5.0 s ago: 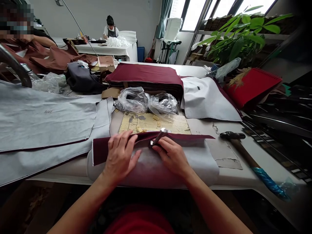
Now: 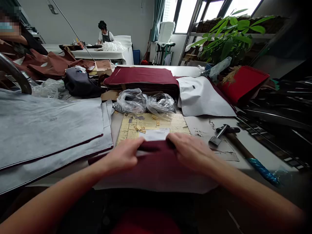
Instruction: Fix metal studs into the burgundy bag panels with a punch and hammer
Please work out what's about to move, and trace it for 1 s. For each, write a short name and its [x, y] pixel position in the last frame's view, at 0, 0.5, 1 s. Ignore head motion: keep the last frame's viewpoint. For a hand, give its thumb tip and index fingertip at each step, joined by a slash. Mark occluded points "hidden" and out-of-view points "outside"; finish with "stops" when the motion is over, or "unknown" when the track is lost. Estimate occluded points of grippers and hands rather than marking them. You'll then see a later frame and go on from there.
burgundy bag panel with grey backing: [154, 166] [152, 165] [151, 159]
left hand: [142, 157]/[148, 151] [132, 166]/[141, 160] [144, 143]/[147, 136]
right hand: [174, 148]/[171, 147] [170, 151]/[150, 143] [160, 135]/[166, 134]

